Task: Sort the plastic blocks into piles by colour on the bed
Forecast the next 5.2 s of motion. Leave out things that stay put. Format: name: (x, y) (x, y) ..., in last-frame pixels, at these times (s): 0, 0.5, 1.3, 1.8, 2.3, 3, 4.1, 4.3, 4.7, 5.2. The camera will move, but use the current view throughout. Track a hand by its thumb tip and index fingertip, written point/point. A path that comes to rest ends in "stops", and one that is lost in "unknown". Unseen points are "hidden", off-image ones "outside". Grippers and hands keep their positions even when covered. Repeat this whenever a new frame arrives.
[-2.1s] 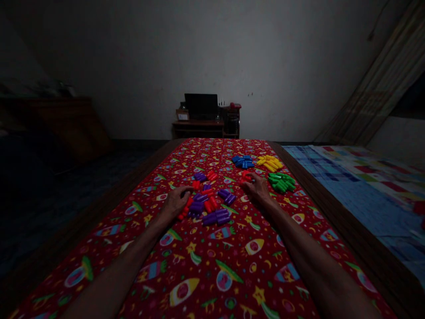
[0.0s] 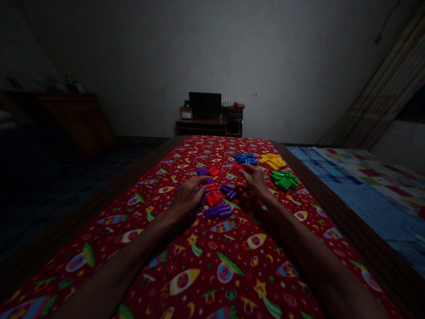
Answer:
red plastic block: (237, 168) (252, 173) hidden hidden hidden hidden hidden hidden hidden hidden
red plastic block: (211, 187) (211, 187) (213, 187) (238, 169) hidden hidden hidden hidden hidden hidden
red plastic block: hidden (188, 197) (188, 197) (188, 197) (189, 186) (199, 180) hidden hidden hidden hidden
red plastic block: hidden (182, 206) (182, 206) (182, 206) (182, 206) hidden (195, 181) (205, 182) (248, 173) hidden
left hand: (206, 186)/(211, 179) (186, 183)/(192, 183) (195, 189)/(194, 188) (193, 191)/(194, 186) (192, 178)/(188, 172) (203, 181)/(200, 172) (197, 183)/(195, 181) (209, 189)/(206, 181) (195, 187)/(199, 182) (201, 186)/(203, 182)
right hand: (238, 170)/(237, 169) (257, 169)/(255, 175) (217, 185)/(212, 183) (236, 169)/(237, 172) (231, 168)/(231, 171) (202, 187)/(200, 184) (213, 174)/(214, 182) (208, 181)/(210, 187) (248, 170)/(254, 176) (250, 167)/(253, 169)

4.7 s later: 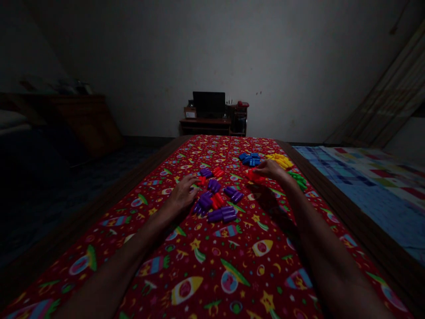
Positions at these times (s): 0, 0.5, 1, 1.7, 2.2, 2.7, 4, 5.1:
red plastic block: (202, 181) (202, 183) (219, 182) (266, 174) (266, 182) hidden hidden hidden
red plastic block: (218, 172) (218, 172) (218, 172) (218, 172) (218, 172) (216, 172) (250, 178) hidden
red plastic block: (217, 200) (217, 200) (217, 200) (217, 200) (217, 200) (219, 201) (218, 195) (261, 174)
left hand: (199, 188)/(203, 184) (205, 187)/(207, 183) (215, 182)/(214, 178) (212, 194)/(216, 195) (211, 195)/(216, 196) (215, 199)/(220, 192) (215, 194)/(215, 191) (207, 193)/(216, 189)
right hand: (253, 171)/(259, 177) (255, 168)/(259, 170) (217, 186)/(212, 187) (267, 179)/(264, 177) (260, 167)/(260, 167) (214, 178)/(212, 173) (244, 166)/(243, 170) (239, 170)/(238, 174)

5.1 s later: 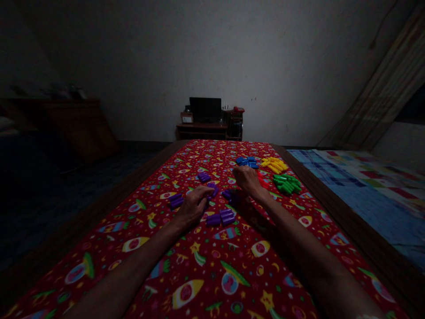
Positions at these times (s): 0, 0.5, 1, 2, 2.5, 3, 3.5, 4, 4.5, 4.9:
purple plastic block: (228, 195) (225, 194) (222, 193) (279, 204) stops
purple plastic block: (227, 216) (227, 216) (227, 216) (227, 216) (227, 216) (227, 216) (227, 216) (230, 217) (261, 204) (266, 205)
purple plastic block: (213, 220) (213, 220) (213, 220) (213, 220) (213, 220) (213, 220) (215, 218) (216, 214) (217, 211) (217, 208)
purple plastic block: hidden hidden hidden (222, 199) (230, 205) (234, 204) (250, 201) (260, 203) hidden hidden
left hand: (205, 197)/(214, 192) (210, 197)/(214, 187) (214, 201)/(216, 201) (218, 206)/(223, 200) (219, 210)/(227, 207) (220, 209)/(226, 206) (221, 220)/(227, 207) (224, 218)/(229, 214) (225, 219)/(228, 215) (226, 215)/(219, 209)
right hand: (236, 174)/(235, 178) (221, 198)/(217, 196) (227, 195)/(223, 193) (239, 214)/(233, 210) (253, 206)/(246, 199) (242, 210)/(238, 205) (252, 209)/(249, 206) (231, 226)/(221, 214) (267, 211)/(257, 200) (239, 219)/(231, 212)

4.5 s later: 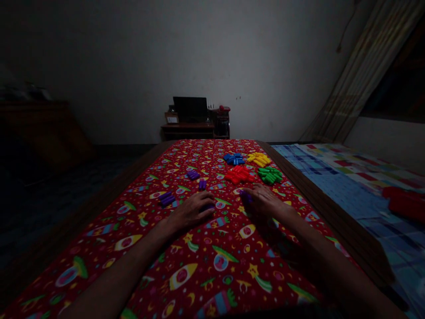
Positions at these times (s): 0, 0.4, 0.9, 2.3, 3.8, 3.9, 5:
purple plastic block: (207, 205) (207, 202) (219, 210) hidden hidden hidden hidden
purple plastic block: hidden hidden (195, 204) (235, 194) hidden hidden hidden
purple plastic block: (167, 201) (167, 201) (167, 201) (167, 201) (223, 203) (225, 203) (250, 181)
left hand: (214, 211)/(217, 208) (215, 207)/(208, 202) (222, 216)/(219, 209) (218, 200)/(216, 197) (223, 205)/(225, 198) (220, 206)/(221, 198) (220, 202)/(220, 202)
right hand: (253, 201)/(244, 191) (227, 210)/(219, 204) (223, 218)/(217, 212) (237, 198)/(233, 197) (228, 209)/(221, 201) (231, 206)/(226, 202) (249, 186)/(245, 187)

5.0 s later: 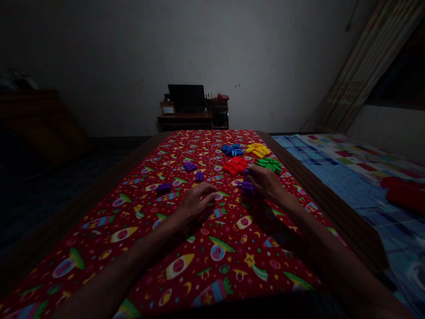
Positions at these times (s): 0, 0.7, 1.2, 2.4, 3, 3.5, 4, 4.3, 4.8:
purple plastic block: (190, 166) (190, 166) (190, 166) (241, 178) (252, 181) hidden hidden hidden hidden
purple plastic block: (199, 176) (206, 176) (259, 168) hidden hidden hidden hidden hidden hidden
purple plastic block: (163, 188) (163, 188) (163, 188) (163, 188) (163, 188) (163, 188) (184, 184) (195, 182) (248, 182)
left hand: (216, 193)/(217, 194) (208, 179)/(211, 177) (216, 170)/(216, 167) (244, 182)/(245, 177) (238, 186)/(240, 180) (243, 174)/(241, 169) unknown
right hand: (247, 177)/(243, 178) (251, 174)/(248, 177) (257, 171)/(256, 173) (246, 180)/(242, 181) (264, 171)/(266, 179) (246, 177)/(240, 174) (251, 184)/(241, 181) (242, 184)/(234, 182) (260, 192)/(262, 197)

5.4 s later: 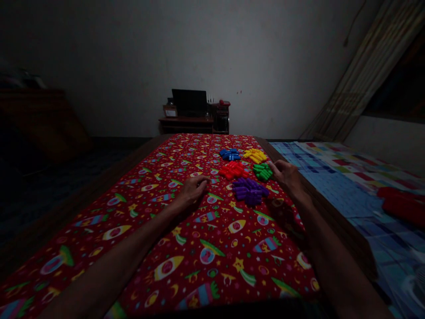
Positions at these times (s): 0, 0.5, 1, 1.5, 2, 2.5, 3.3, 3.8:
left hand: (205, 182)/(209, 183) (161, 177)/(166, 177) stops
right hand: (270, 165)/(270, 172) (285, 174)/(282, 183) (246, 176)/(242, 181) (239, 187)/(234, 185) (237, 185)/(232, 185) (260, 167)/(252, 167) (293, 170)/(284, 172) (287, 170)/(281, 172)

